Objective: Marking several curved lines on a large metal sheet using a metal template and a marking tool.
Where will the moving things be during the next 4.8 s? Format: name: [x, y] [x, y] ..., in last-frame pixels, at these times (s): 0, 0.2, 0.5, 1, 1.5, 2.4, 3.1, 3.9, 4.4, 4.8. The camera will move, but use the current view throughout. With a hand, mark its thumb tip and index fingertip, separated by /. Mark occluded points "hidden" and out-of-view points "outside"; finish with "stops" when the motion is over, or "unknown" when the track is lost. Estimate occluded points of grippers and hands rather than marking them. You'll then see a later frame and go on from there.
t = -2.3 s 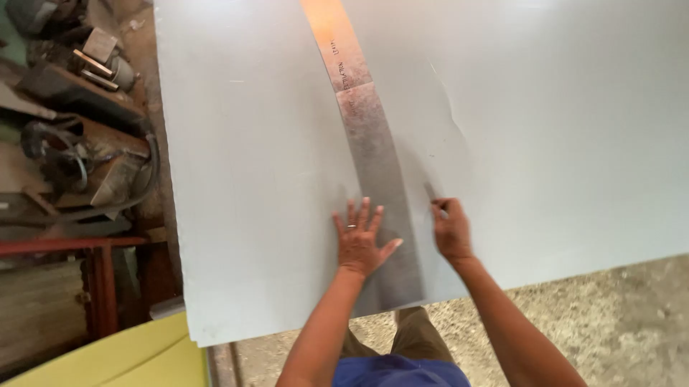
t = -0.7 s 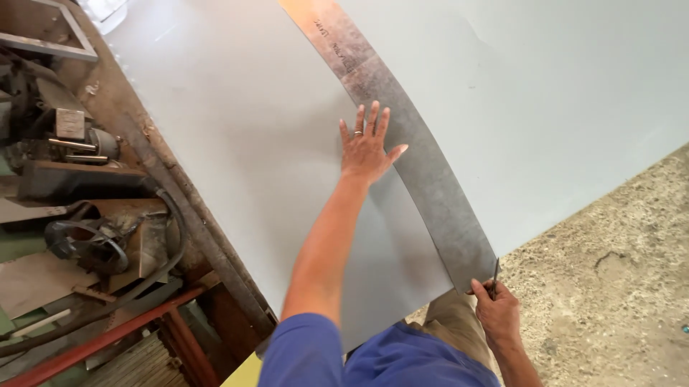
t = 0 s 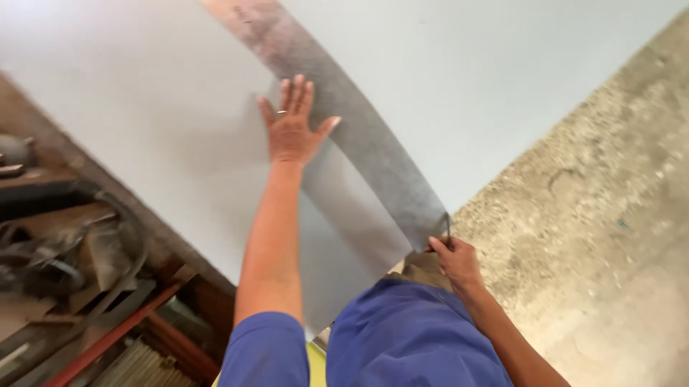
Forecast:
curved metal template strip: [312, 71] [322, 75] [324, 78] [321, 78] [321, 80] [313, 82] [308, 82] [320, 78] [309, 73] [284, 70]
thin metal scriber: [449, 234] [449, 232] [453, 231] [452, 232] [455, 232] [452, 231] [452, 233] [452, 231] [455, 232] [485, 216]
left hand: [337, 121]/[307, 81] [336, 111]/[306, 73] [338, 109]/[307, 74] [337, 108]/[304, 75] [334, 112]/[302, 81] [328, 115]/[296, 87] [328, 115]/[297, 86] [329, 106]/[295, 74] [317, 105]/[296, 88] [311, 116]/[251, 45]
right hand: [431, 238]/[429, 247] [431, 236]/[428, 244] [435, 234]/[433, 241] [432, 236]/[433, 240] [435, 239]/[435, 243] [433, 238]/[435, 241] [432, 239]/[433, 241] [431, 235]/[431, 240] [434, 242]/[433, 249] [483, 222]/[477, 218]

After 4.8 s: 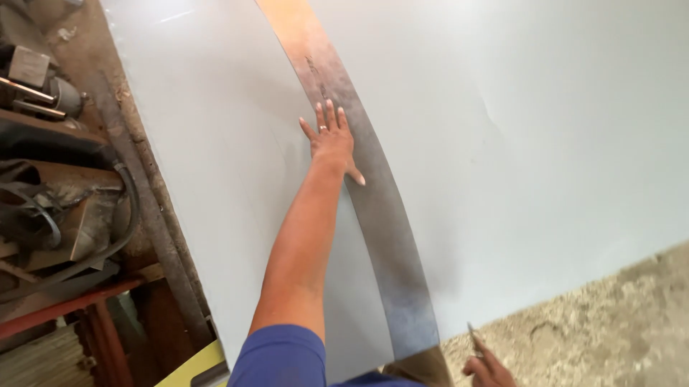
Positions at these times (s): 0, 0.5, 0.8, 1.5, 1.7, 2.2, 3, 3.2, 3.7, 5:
curved metal template strip: [354, 140] [334, 146] [331, 149] [345, 138] [356, 130] [393, 144] [392, 122] [388, 112] [413, 113] [415, 116]
thin metal scriber: [477, 344] [337, 27] [313, 12] [335, 37] [379, 120] [462, 334] [474, 357] [481, 338] hidden hidden
left hand: [359, 187]/[337, 108] [336, 212]/[320, 128] [334, 217]/[322, 136] [344, 198]/[332, 117] [355, 191]/[341, 104] [388, 187]/[373, 100] [390, 174]/[370, 81] [399, 167]/[371, 75] [419, 127]/[382, 72] [407, 107]/[374, 77]
right hand: [474, 350]/[469, 342] [344, 33]/[336, 27] [321, 15]/[312, 11] [354, 49]/[352, 52] [394, 133]/[390, 131] [467, 363]/[465, 340] [456, 360]/[451, 353] [471, 339]/[464, 338] [472, 329]/[465, 330] [476, 331]/[471, 332]

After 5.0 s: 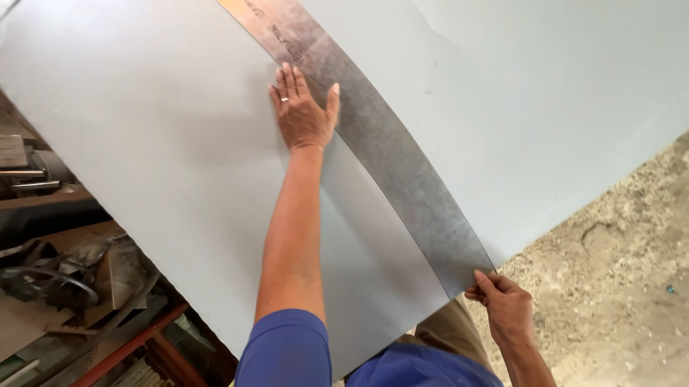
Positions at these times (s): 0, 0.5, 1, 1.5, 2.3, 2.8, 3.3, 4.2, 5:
curved metal template strip: [347, 91] [345, 97] [343, 98] [333, 91] [294, 104] [291, 123] [296, 121] [356, 111] [341, 92]
thin metal scriber: hidden hidden hidden hidden [365, 36] outside [243, 1] [488, 270] [505, 278]
left hand: [335, 85]/[293, 68] [331, 85]/[287, 71] [329, 85]/[287, 72] [325, 82]/[287, 60] [323, 170]/[272, 91] [318, 196]/[281, 119] [314, 188]/[280, 106] [364, 148]/[320, 79] [358, 149]/[308, 60]
right hand: [480, 274]/[477, 276] [481, 274]/[480, 275] [478, 273]/[477, 274] [469, 271]/[466, 275] [383, 55]/[373, 39] outside outside/[258, 5] [507, 295]/[494, 271] [488, 289]/[483, 287]

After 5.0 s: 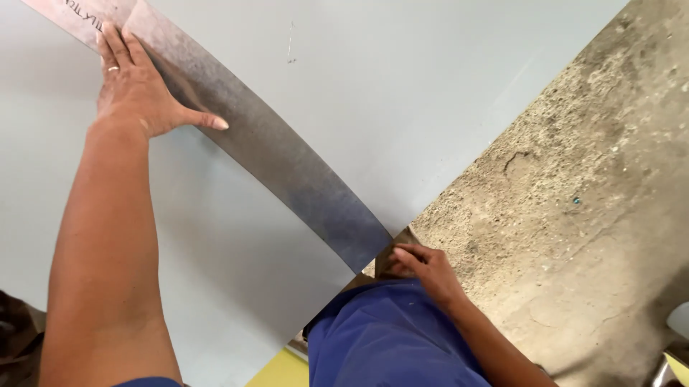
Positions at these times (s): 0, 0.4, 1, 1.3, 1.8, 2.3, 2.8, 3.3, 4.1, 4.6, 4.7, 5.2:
curved metal template strip: [181, 67] [180, 67] [171, 72] [174, 66] [207, 72] [250, 52] [251, 43] [250, 47] [247, 50] [232, 37] [233, 40] [226, 57]
thin metal scriber: [416, 239] [445, 262] [301, 130] [319, 146] [538, 241] [439, 212] [441, 215] [445, 220] [441, 214] [436, 217] [438, 219] [436, 234]
left hand: [223, 135]/[124, 29] [228, 136]/[117, 29] [343, 230]/[276, 147] [346, 229]/[280, 144] [353, 236]/[304, 151] [308, 104]/[239, 62] [292, 102]/[239, 59] [293, 104]/[241, 65] [286, 104]/[236, 67] [282, 102]/[228, 62] [281, 102]/[228, 63] [276, 110]/[218, 68]
right hand: [400, 254]/[398, 251] [448, 281]/[448, 249] [319, 145]/[306, 129] [337, 159]/[324, 143] [528, 250]/[523, 239] [414, 219]/[413, 221] [411, 225]/[415, 226] [412, 229]/[416, 228] [412, 225]/[418, 223] [404, 228]/[409, 227] [404, 228]/[409, 228] [408, 244]/[411, 244]

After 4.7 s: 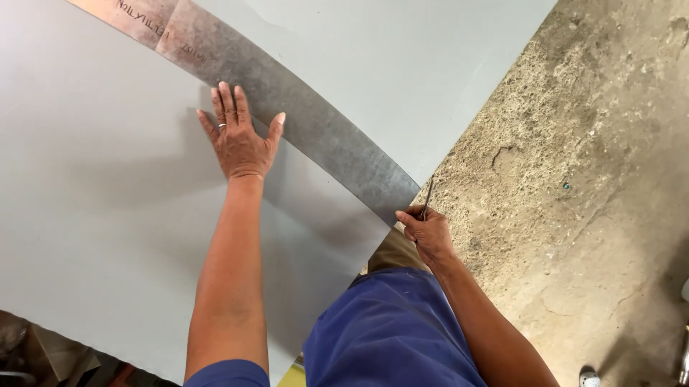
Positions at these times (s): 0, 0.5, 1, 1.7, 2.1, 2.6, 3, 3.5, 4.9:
curved metal template strip: [237, 67] [231, 81] [210, 77] [210, 94] [205, 89] [230, 76] [265, 65] [268, 62] [279, 70]
thin metal scriber: [427, 202] [427, 217] [303, 126] outside outside [261, 60] [427, 177] [442, 176] [459, 192]
left hand: [282, 113]/[233, 86] [277, 121]/[224, 91] [263, 131]/[178, 60] [273, 162]/[206, 91] [267, 159]/[201, 89] [278, 132]/[199, 52] [304, 111]/[222, 35] [308, 108]/[241, 35] [418, 189]/[366, 127]
right hand: [399, 213]/[403, 213] [404, 228]/[407, 229] unknown

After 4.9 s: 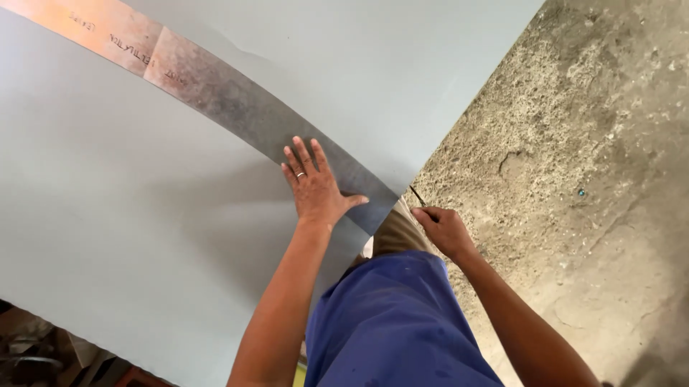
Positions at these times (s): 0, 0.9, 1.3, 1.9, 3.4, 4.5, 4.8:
curved metal template strip: [211, 86] [233, 67] [228, 71] [225, 69] [225, 85] stops
thin metal scriber: [420, 200] [404, 206] [404, 206] [404, 210] [406, 218] stops
left hand: [369, 200]/[310, 138] [268, 112]/[223, 89] [265, 111]/[220, 89] [263, 112]/[217, 90] [261, 122]/[218, 103] stops
right hand: [418, 212]/[414, 211] [393, 206]/[394, 207] stops

